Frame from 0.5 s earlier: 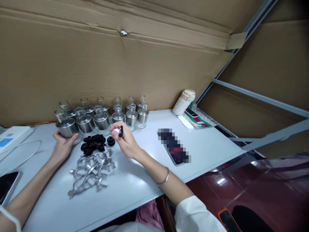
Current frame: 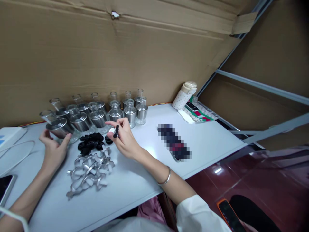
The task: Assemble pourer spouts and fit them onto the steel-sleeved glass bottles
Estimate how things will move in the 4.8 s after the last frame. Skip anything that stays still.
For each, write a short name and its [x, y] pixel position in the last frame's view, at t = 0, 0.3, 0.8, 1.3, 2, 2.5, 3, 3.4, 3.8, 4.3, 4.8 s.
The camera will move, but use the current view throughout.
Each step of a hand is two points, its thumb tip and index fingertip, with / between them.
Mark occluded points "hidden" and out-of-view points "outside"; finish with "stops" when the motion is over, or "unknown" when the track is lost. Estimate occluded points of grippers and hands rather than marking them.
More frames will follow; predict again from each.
silver pourer spout: [113, 131] [111, 136] [94, 154] [95, 161] [91, 151] [94, 155] [98, 155] [100, 161] [102, 163] [95, 153] [94, 153]
black spout lever: [116, 131] [117, 135] [100, 146] hidden hidden hidden hidden hidden hidden hidden hidden
left hand: [73, 134]/[49, 130] [82, 145]/[65, 137] [94, 160]/[100, 148] [96, 163]/[105, 161] [90, 153]/[91, 145] [93, 156]/[96, 149] [96, 157]/[102, 149] [92, 163]/[106, 157] [102, 167]/[107, 159] [93, 155]/[96, 149] [94, 156]/[97, 149]
right hand: [106, 132]/[105, 124] [104, 137]/[105, 124] [95, 152]/[89, 150] [97, 161]/[99, 166] [130, 137]/[128, 139] [124, 143]/[124, 143] [118, 142]/[119, 142] [105, 156]/[106, 160] [106, 151]/[115, 160] [124, 135]/[124, 136] [134, 143]/[133, 144]

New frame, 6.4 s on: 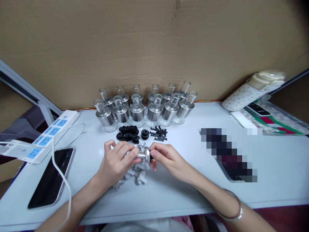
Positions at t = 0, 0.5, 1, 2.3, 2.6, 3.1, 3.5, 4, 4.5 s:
silver pourer spout: [144, 155] [143, 156] [120, 143] hidden hidden hidden hidden hidden hidden
black round stopper: [151, 155] [150, 157] [150, 156] [130, 131] hidden hidden hidden hidden hidden
pile of silver spouts: [134, 171] [134, 171] [134, 171] [134, 171] [134, 171] [132, 165] [135, 165] [133, 161] [131, 164]
left hand: [139, 157]/[138, 153] [136, 156]/[133, 154] [108, 138]/[115, 152] [129, 155]/[131, 158] [120, 138]/[121, 142] [129, 176]/[130, 148] [139, 194]/[139, 154] [137, 173]/[135, 150] [136, 167]/[131, 152]
right hand: [148, 151]/[152, 161] [148, 155]/[150, 160] [152, 156]/[149, 156] [130, 131]/[122, 130] [149, 130]/[142, 132] [134, 182]/[134, 149] [132, 181]/[132, 151] [132, 172]/[131, 149] [132, 156]/[131, 152]

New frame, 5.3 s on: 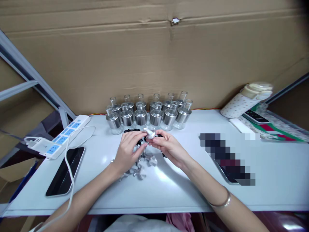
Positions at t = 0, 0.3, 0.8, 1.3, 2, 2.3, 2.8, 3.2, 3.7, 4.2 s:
silver pourer spout: [150, 134] [148, 142] [145, 146] [148, 145] [146, 146] [147, 146] [148, 146] [149, 149] stops
left hand: [145, 144]/[147, 135] [147, 148]/[146, 140] [142, 148]/[144, 145] [149, 156]/[152, 143] [147, 152]/[148, 145] [147, 152]/[149, 146] [147, 153]/[149, 146] [148, 154]/[150, 148] stops
right hand: [152, 140]/[155, 136] [148, 144]/[150, 144] [146, 147]/[146, 144] [150, 140]/[144, 141] [164, 138]/[162, 141] [166, 146]/[164, 149] [161, 147]/[159, 151] [158, 141]/[160, 143] [155, 142]/[157, 139] [156, 143]/[158, 139]

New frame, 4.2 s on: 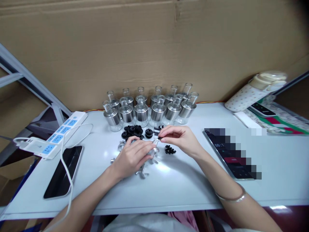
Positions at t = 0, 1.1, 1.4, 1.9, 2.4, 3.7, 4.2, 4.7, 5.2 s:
silver pourer spout: [154, 147] [155, 146] [156, 144] [158, 146] [157, 145] [172, 125] [163, 140] [159, 142] [157, 141]
black round stopper: hidden hidden hidden hidden hidden [131, 132] [149, 143] stops
left hand: [152, 155]/[155, 147] [151, 155]/[158, 145] [151, 155]/[157, 145] [152, 156]/[159, 147] [152, 157]/[159, 145] [131, 133]/[134, 131] [144, 146]/[144, 144] [146, 147]/[146, 142] [145, 147]/[142, 146]
right hand: [160, 142]/[162, 137] [161, 139]/[159, 138] [162, 139]/[150, 135] [163, 139]/[154, 143] [164, 140]/[155, 141] [181, 119]/[174, 123] [173, 141]/[168, 137] [170, 143]/[163, 139] [164, 143]/[161, 140]

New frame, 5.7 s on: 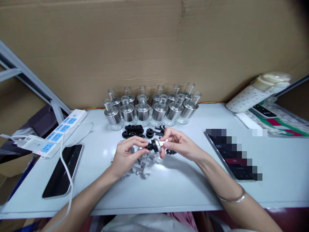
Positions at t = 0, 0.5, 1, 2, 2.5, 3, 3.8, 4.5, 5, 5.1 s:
silver pourer spout: [159, 145] [157, 145] [157, 147] [153, 137] [152, 142] [151, 144] [150, 145] [150, 140] [150, 146] [150, 146]
black round stopper: [153, 146] [151, 146] [151, 147] [152, 141] [152, 146] [150, 149] [150, 150] [149, 144] [149, 153] [149, 153]
left hand: [149, 150]/[146, 149] [150, 149]/[146, 148] [150, 150]/[146, 149] [147, 147]/[146, 139] [149, 150]/[147, 136] [146, 154]/[145, 142] [146, 154]/[141, 146] [148, 148]/[151, 137] [147, 154]/[153, 147] [146, 155]/[154, 148]
right hand: [164, 144]/[164, 143] [161, 144]/[162, 144] [160, 147]/[162, 145] [152, 146]/[148, 139] [152, 152]/[148, 143] [153, 156]/[151, 147] [153, 156]/[152, 150] [151, 147]/[151, 142] [173, 133]/[171, 136] [174, 134]/[171, 136]

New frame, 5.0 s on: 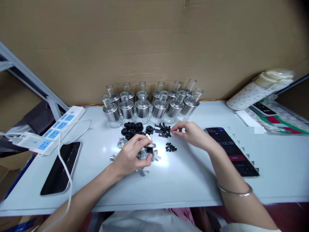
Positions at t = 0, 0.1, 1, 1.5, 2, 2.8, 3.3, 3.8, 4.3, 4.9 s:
steel-sleeved glass bottle: [190, 106] [190, 106] [190, 106] [190, 106] [190, 106] [190, 106] [190, 106] [190, 106] [190, 106] [214, 106]
silver pourer spout: [150, 143] [150, 144] [155, 141] [156, 143] [156, 143] [162, 156] [160, 147] [182, 136] [202, 108] [238, 104]
black round stopper: [149, 150] [149, 151] [154, 149] [155, 151] [155, 151] [160, 167] [158, 154] hidden hidden hidden
black spout lever: hidden hidden [166, 127] [160, 133] [159, 133] [166, 149] [163, 134] [186, 131] [212, 104] [253, 101]
left hand: [147, 152]/[153, 144] [146, 152]/[154, 146] [151, 149]/[159, 145] [154, 152]/[159, 146] [152, 149]/[157, 144] [159, 166]/[165, 157] [154, 157]/[158, 146] [148, 153]/[156, 147] [180, 214]/[190, 211] [180, 211]/[184, 184]
right hand: [173, 131]/[171, 133] [174, 131]/[171, 133] [168, 131]/[171, 132] [162, 140]/[162, 133] [161, 142]/[158, 134] [171, 152]/[159, 154] [164, 139]/[158, 143] [183, 120]/[187, 140] [188, 106]/[205, 101] [221, 105]/[238, 102]

